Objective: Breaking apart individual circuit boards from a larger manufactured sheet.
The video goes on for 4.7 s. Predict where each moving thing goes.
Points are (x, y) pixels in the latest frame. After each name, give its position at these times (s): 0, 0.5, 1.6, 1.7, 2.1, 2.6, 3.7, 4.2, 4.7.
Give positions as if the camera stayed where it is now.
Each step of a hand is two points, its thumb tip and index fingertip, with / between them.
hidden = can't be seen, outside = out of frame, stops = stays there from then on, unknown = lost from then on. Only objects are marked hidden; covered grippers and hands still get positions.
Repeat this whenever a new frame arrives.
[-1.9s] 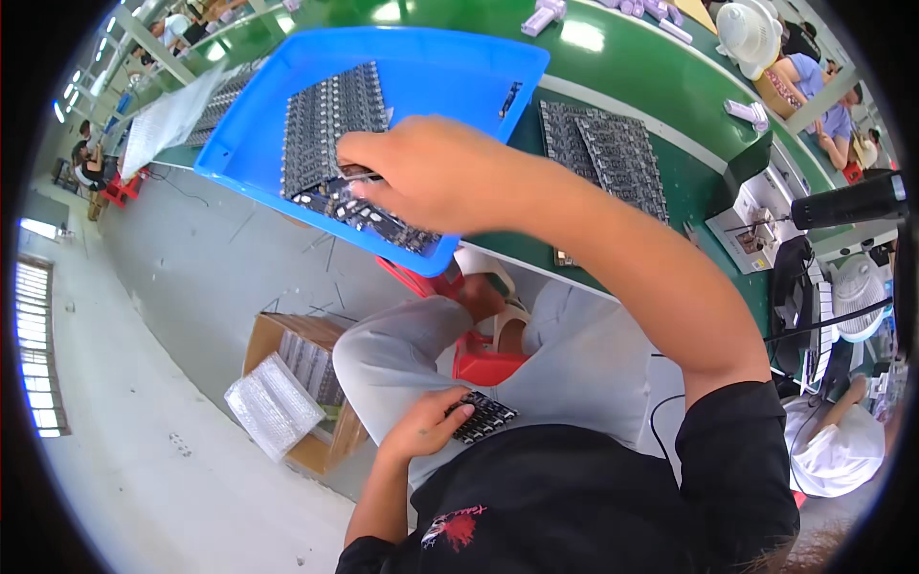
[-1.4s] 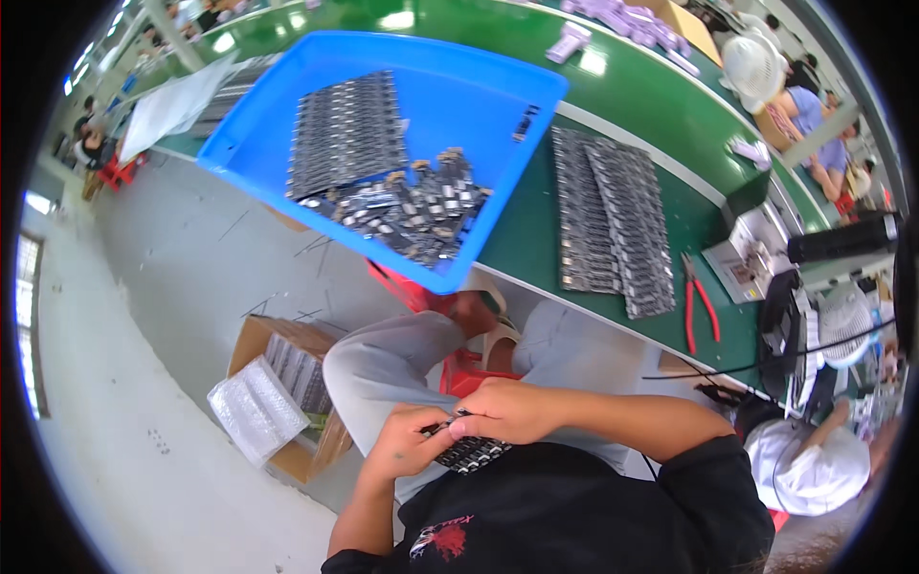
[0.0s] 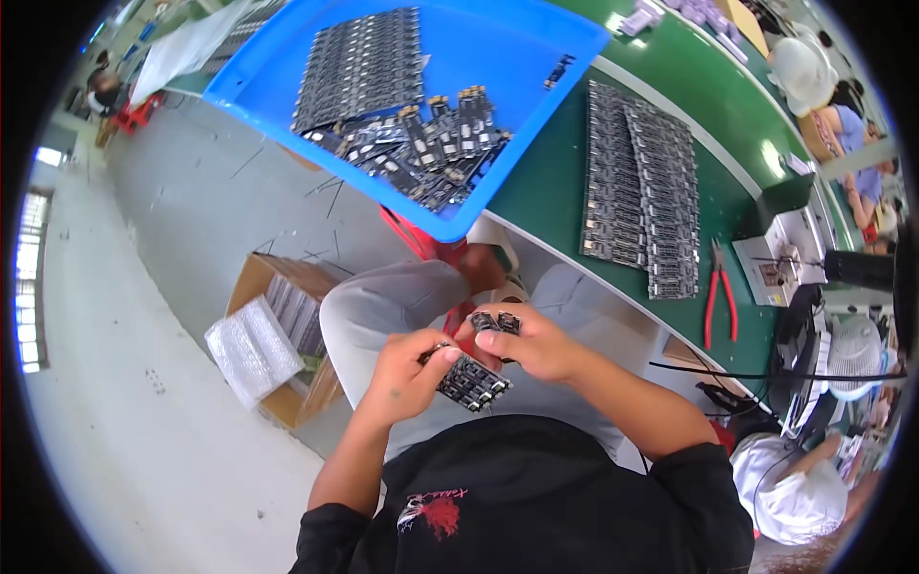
small black circuit board panel section: (471, 380) (451, 371) (413, 338) (412, 286) (377, 84) hidden hidden hidden hidden
large black circuit board sheet: (666, 198) (666, 198) (666, 198) (666, 198) (666, 198) (658, 215) (484, 328) (490, 322) (476, 326)
left hand: (454, 351)/(450, 356) (422, 350)/(434, 356) (349, 322)/(397, 292) (338, 249)/(386, 234) (331, 28)/(386, 58) (615, 350)/(611, 317) (480, 343)/(489, 320) (485, 331)/(497, 310) (449, 319)/(472, 307)
right hand: (475, 339)/(468, 346) (454, 359)/(453, 369) (410, 354)/(436, 350) (405, 289)/(442, 302) (379, 55)/(415, 81) (612, 135)/(632, 111) unknown

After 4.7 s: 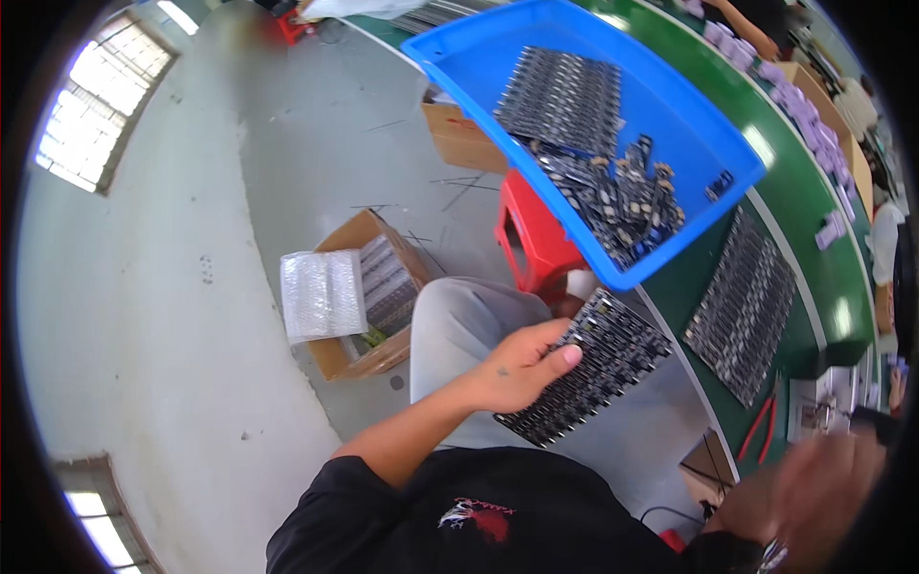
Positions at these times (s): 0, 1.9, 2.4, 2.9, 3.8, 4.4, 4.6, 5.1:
large black circuit board sheet: (592, 364) (535, 417) (539, 433) (536, 435) (530, 442) (602, 381) (605, 380) (564, 270)
left hand: (579, 349)/(595, 348) (558, 406)/(557, 389) (572, 420)/(570, 405) (555, 426)/(548, 414) (574, 379)/(565, 397) (560, 253)/(595, 266) (564, 205)/(590, 244) (576, 126)/(582, 158)

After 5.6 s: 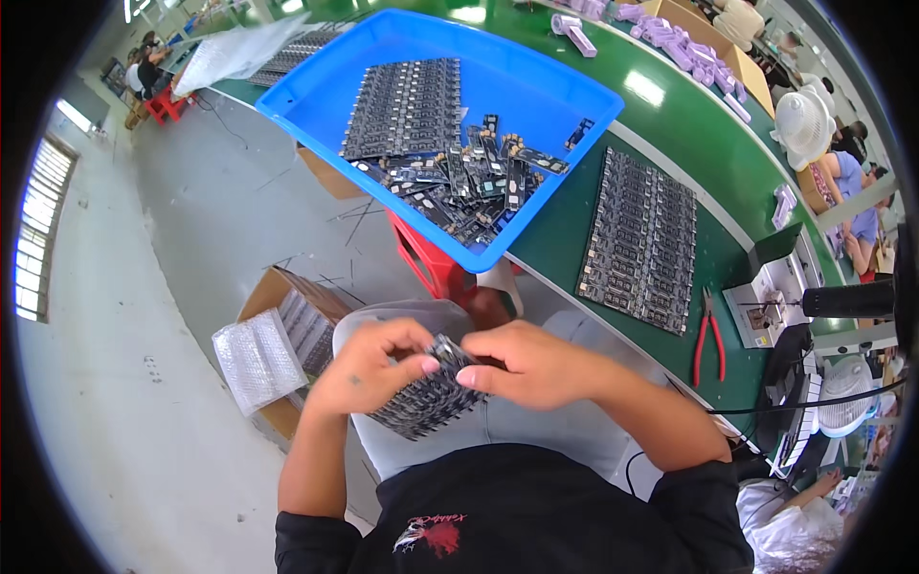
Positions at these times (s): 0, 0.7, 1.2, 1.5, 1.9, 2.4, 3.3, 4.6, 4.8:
large black circuit board sheet: (427, 396) (472, 429) (472, 419) (477, 425) (471, 427) (455, 416) (425, 286) (434, 395) (455, 414)
left hand: (432, 364)/(431, 355) (474, 405)/(475, 400) (469, 410)/(466, 398) (474, 420)/(471, 409) (469, 421)/(469, 411) (461, 355)/(469, 366) (393, 115)/(430, 162) (425, 398)/(425, 362) (452, 405)/(446, 397)
right hand: (464, 373)/(482, 374) (502, 380)/(501, 405) (488, 401)/(504, 395) (482, 411)/(506, 411) (479, 402)/(489, 416) (490, 345)/(488, 360) (508, 127)/(469, 196) (467, 391)/(476, 393) (465, 397)/(482, 401)

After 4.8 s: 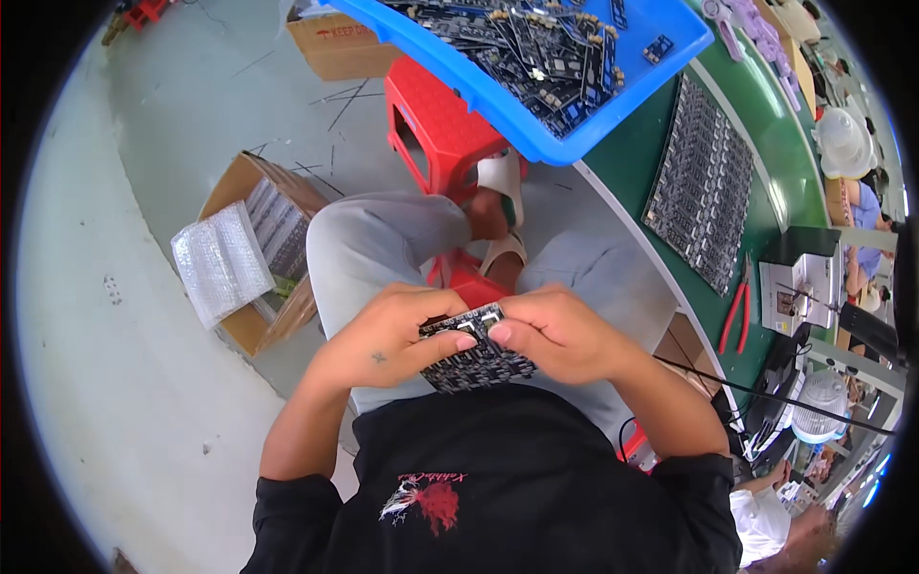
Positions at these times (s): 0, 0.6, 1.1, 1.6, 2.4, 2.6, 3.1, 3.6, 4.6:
large black circuit board sheet: (474, 353) (471, 342) (466, 327) (480, 315) (481, 289) (478, 291) (531, 187) (610, 87) (591, 11)
left hand: (469, 340)/(461, 328) (470, 336)/(473, 319) (465, 319)/(460, 298) (468, 294)/(463, 287) (461, 257)/(464, 268) (449, 247)/(458, 274) (358, 48)/(452, 131) (571, 6)/(585, 47) outside
right hand: (493, 334)/(508, 339) (525, 298)/(529, 292) (484, 324)/(498, 332) (507, 288)/(478, 302) (484, 287)/(486, 288) (482, 291)/(488, 297) (633, 222)/(606, 223) outside outside/(623, 30)

